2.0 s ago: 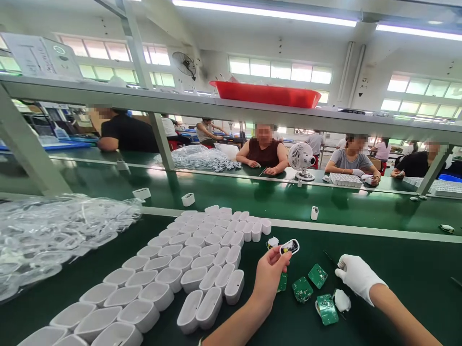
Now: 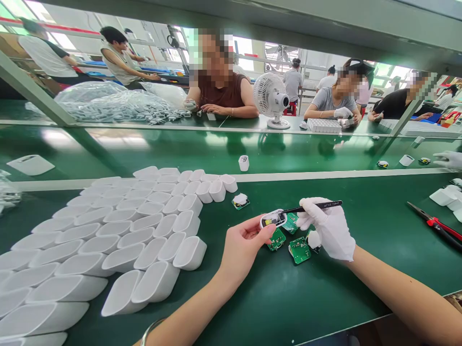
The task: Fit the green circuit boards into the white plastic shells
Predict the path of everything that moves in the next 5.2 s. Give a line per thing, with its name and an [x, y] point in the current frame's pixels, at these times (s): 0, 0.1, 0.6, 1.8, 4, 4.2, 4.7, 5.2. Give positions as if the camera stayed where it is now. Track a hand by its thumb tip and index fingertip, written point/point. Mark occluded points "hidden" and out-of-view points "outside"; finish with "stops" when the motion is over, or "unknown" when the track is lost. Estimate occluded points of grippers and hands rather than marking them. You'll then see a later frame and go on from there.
white plastic shell: [273, 219] [275, 219] [274, 220] [279, 260] [243, 150] stops
white plastic shell: [230, 183] [230, 183] [230, 183] [230, 183] [264, 212] [265, 214] [275, 226] [274, 226]
green circuit board with white cap: [383, 164] [383, 164] [383, 164] [383, 164] [305, 167] [289, 196] [290, 219] [281, 229]
left hand: [277, 224]/[278, 221] [278, 225]/[278, 222] [278, 226]/[279, 219] [269, 258]/[275, 272] [262, 219]/[256, 199] [265, 220]/[261, 203] [275, 237]/[278, 214] [266, 238]/[276, 212]
right hand: [301, 202]/[299, 207] [301, 202]/[298, 208] [303, 202]/[301, 208] [290, 244]/[284, 235] [296, 168]/[298, 163] [282, 208]/[282, 186] [293, 226]/[285, 211] [287, 235]/[276, 231]

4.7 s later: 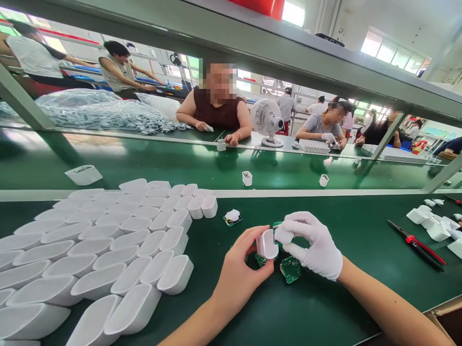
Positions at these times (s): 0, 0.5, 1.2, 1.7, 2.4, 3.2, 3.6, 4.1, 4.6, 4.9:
white plastic shell: [267, 244] [266, 244] [265, 248] [265, 247] [265, 250] [275, 242] [273, 241] [268, 241] [265, 233] [270, 237]
green circuit board with white cap: [284, 235] [275, 246] [277, 248] [277, 247] [274, 248] [277, 246] [275, 243] [273, 240] [266, 233] [271, 237]
left hand: [269, 255]/[273, 231] [261, 255]/[272, 229] [262, 257]/[274, 231] [263, 256]/[274, 232] [265, 259]/[275, 234] [280, 252]/[276, 233] [278, 245]/[277, 233] [275, 244]/[268, 238] [269, 235]/[262, 233] [273, 241]/[266, 237]
right hand: [287, 243]/[281, 228] [282, 252]/[272, 248] [288, 253]/[276, 251] [285, 252]/[275, 250] [279, 262]/[269, 247] [276, 250]/[278, 233] [277, 249]/[274, 231] [284, 243]/[287, 224] [306, 234]/[311, 233] [307, 213]/[306, 204]

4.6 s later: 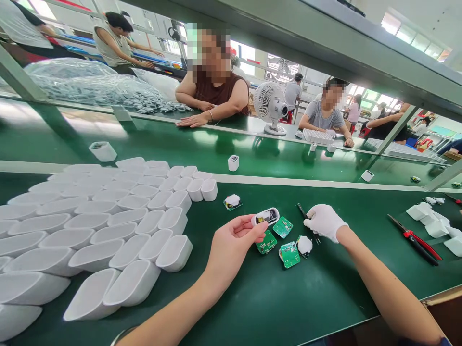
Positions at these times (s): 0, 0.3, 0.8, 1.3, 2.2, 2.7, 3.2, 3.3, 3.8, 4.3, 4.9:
white plastic shell: [266, 217] [270, 222] [271, 225] [272, 225] [272, 222] [273, 223] [276, 224] [279, 224] [275, 228] [269, 221] [281, 239]
black tweezers: [306, 217] [308, 203] [300, 212] [297, 212] [301, 212] [301, 213] [299, 213] [300, 212] [300, 214] [310, 211] hidden
green circuit board with white cap: [266, 218] [271, 223] [275, 228] [273, 227] [272, 225] [272, 225] [273, 226] [273, 225] [274, 228] [266, 218] [279, 219]
left hand: [269, 220]/[261, 219] [273, 226]/[266, 223] [276, 234]/[269, 228] [274, 229]/[264, 223] [273, 226]/[264, 220] [274, 230]/[265, 221] [275, 231]/[266, 220] [275, 230]/[266, 220] [275, 232]/[267, 221] [267, 224]/[258, 209] [266, 239]/[274, 233]
right hand: [305, 223]/[310, 222] [310, 201]/[309, 192] [299, 210]/[294, 208] [294, 206]/[292, 210] [299, 204]/[299, 207] [298, 207]/[295, 210] [297, 205]/[295, 208] [298, 206]/[298, 205] [299, 212]/[298, 210] [302, 204]/[300, 208] [287, 234]/[284, 218]

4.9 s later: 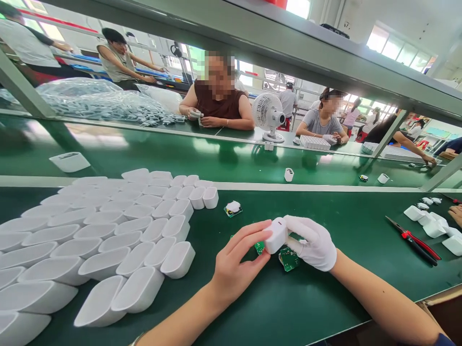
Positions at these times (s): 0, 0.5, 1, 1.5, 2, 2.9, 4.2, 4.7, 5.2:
white plastic shell: [276, 235] [276, 221] [210, 185] [146, 149] stops
white plastic shell: hidden hidden hidden hidden hidden [215, 208] [264, 230] stops
white plastic shell: [211, 197] [211, 197] [211, 197] [206, 200] [261, 201] [272, 194] stops
green circuit board with white cap: [233, 209] [233, 209] [233, 209] [233, 209] [233, 209] hidden [286, 221] [282, 221] [274, 234]
left hand: [266, 243]/[272, 236] [266, 235]/[267, 219] [223, 224]/[230, 218] [232, 232]/[244, 243] [238, 220]/[231, 200] [225, 206]/[197, 181] [261, 236]/[264, 232] [264, 244]/[270, 223] [263, 244]/[270, 221]
right hand: [286, 237]/[281, 222] [283, 224]/[280, 216] unknown

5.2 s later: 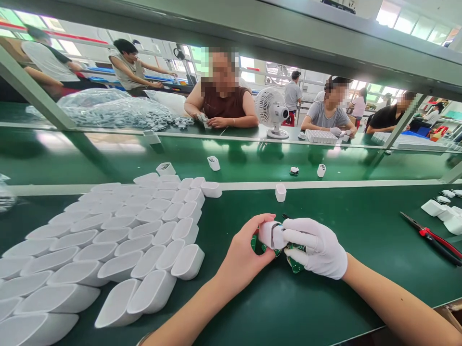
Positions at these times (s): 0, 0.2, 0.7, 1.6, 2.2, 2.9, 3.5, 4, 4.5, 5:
white plastic shell: [269, 234] [267, 233] [265, 236] [232, 222] [251, 243] [285, 234] [289, 242] [301, 181] [281, 164] [281, 164]
white plastic shell: [281, 192] [281, 192] [281, 192] [281, 192] [281, 192] [281, 192] [281, 192] [281, 192] [281, 192] [256, 226]
green circuit board with white cap: [279, 236] [278, 236] [278, 238] [260, 232] [272, 241] [288, 239] [288, 245] hidden hidden hidden
green circuit board with white cap: [294, 171] [294, 171] [294, 171] [264, 173] [275, 188] [294, 212] stops
left hand: [269, 246]/[275, 221] [269, 245]/[274, 221] [268, 246]/[275, 223] [252, 255]/[265, 226] [262, 259]/[277, 228] [288, 252]/[281, 222] [287, 252]/[286, 233] [272, 238]/[270, 224] [269, 244]/[269, 231] [264, 224]/[263, 212]
right hand: [290, 247]/[276, 240] [288, 248]/[275, 236] [286, 245]/[270, 240] [262, 170]/[266, 170] [291, 218]/[285, 200] [289, 254]/[287, 217] [287, 256]/[282, 234] [299, 184]/[301, 181] [269, 176]/[273, 177] [281, 211]/[274, 199]

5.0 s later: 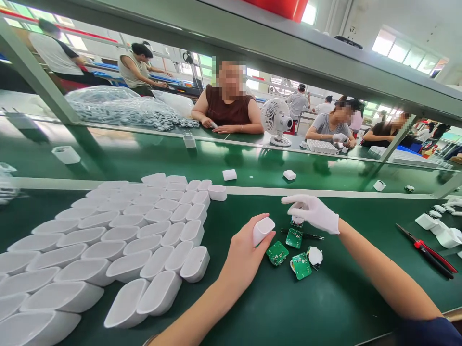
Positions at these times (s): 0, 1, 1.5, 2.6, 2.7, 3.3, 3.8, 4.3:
white plastic shell: [263, 231] [268, 228] [269, 239] [279, 245] [282, 233] [282, 229] [286, 235] [282, 232]
green circuit board with white cap: [297, 217] [288, 230] [283, 241] [283, 251] [284, 239] [283, 232] [286, 236] [283, 232]
left hand: [272, 229]/[271, 218] [265, 238]/[267, 213] [259, 245]/[276, 230] [278, 257]/[281, 217] [283, 253]/[280, 215] [288, 238]/[284, 221] [290, 242]/[289, 249] [283, 232]/[284, 241]
right hand: [287, 217]/[280, 205] [294, 239]/[291, 225] [290, 253]/[288, 248] [290, 259]/[276, 231] [290, 248]/[283, 220] [284, 245]/[284, 214] [286, 241]/[284, 231] [290, 229]/[286, 221]

